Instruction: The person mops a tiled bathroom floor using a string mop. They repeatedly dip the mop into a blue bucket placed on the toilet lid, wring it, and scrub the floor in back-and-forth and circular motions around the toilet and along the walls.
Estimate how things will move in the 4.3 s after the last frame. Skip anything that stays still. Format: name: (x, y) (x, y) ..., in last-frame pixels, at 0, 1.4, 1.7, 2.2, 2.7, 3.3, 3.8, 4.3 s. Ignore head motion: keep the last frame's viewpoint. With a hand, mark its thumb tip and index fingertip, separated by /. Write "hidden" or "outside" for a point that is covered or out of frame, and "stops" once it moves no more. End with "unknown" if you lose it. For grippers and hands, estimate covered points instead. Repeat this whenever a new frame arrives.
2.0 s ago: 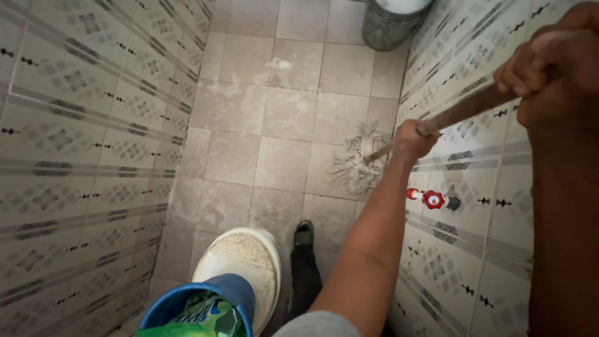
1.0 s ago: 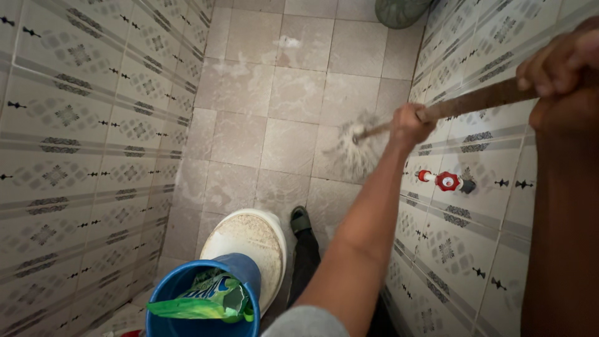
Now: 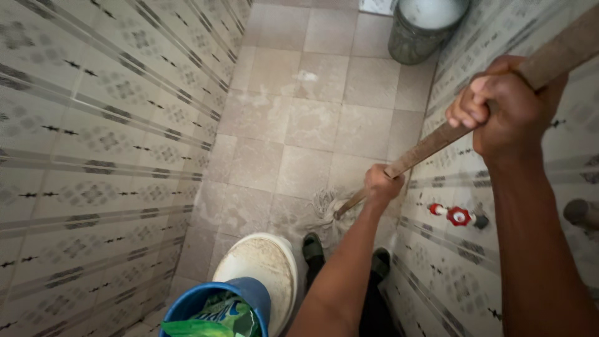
string mop with wooden handle: (397, 168) (463, 163) (426, 184) (417, 137) (422, 127) (400, 172) (426, 136) (371, 161)
left hand: (398, 171)/(390, 169) (469, 176)/(458, 173) (435, 195)/(425, 196) (432, 148)/(417, 146) (434, 138)/(421, 138) (407, 185)/(393, 181) (426, 152)/(421, 150) (372, 171)/(368, 169)
right hand: (486, 77)/(486, 106) (569, 83)/(576, 117) (476, 96)/(477, 112) (435, 34)/(446, 38) (450, 21)/(453, 33) (416, 80)/(418, 92) (532, 47)/(535, 71) (480, 116)/(480, 138)

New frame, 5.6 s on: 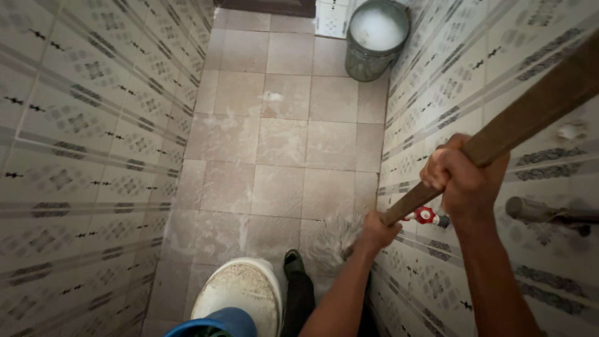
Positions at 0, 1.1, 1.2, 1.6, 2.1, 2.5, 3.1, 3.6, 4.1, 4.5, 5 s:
string mop with wooden handle: (393, 214) (391, 181) (374, 184) (302, 190) (384, 174) (407, 158) (391, 204) (378, 158) (315, 188) (318, 199) (389, 192)
left hand: (399, 226)/(391, 225) (398, 192)/(394, 188) (382, 194)/(375, 188) (309, 198)/(305, 195) (384, 182)/(381, 181) (414, 169)/(407, 168) (400, 216)/(390, 214) (385, 169)/(383, 166) (319, 193)/(315, 192) (321, 205)/(317, 200) (398, 194)/(393, 191)
right hand: (440, 154)/(451, 175) (505, 141)/(502, 166) (482, 147)/(483, 168) (375, 156)/(377, 174) (482, 129)/(488, 155) (473, 92)/(475, 115) (436, 130)/(440, 147) (462, 99)/(467, 127) (390, 148)/(393, 163) (396, 174)/(399, 192) (448, 160)/(454, 184)

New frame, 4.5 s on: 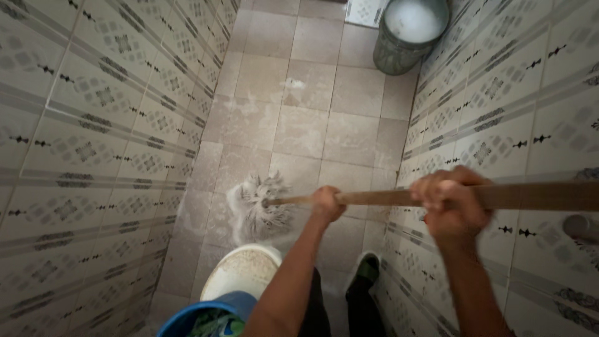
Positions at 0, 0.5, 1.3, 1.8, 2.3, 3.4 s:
string mop with wooden handle: (347, 198) (428, 200) (408, 231) (384, 196) (303, 194) (446, 161)
left hand: (344, 204)/(340, 198) (430, 202)/(425, 198) (415, 234)/(406, 230) (388, 203)/(380, 197) (311, 198)/(309, 194) (453, 169)/(448, 165)
right hand: (450, 184)/(450, 204) (528, 178)/(533, 206) (489, 186)/(497, 211) (521, 173)/(512, 202) (384, 177)/(385, 197) (551, 125)/(542, 152)

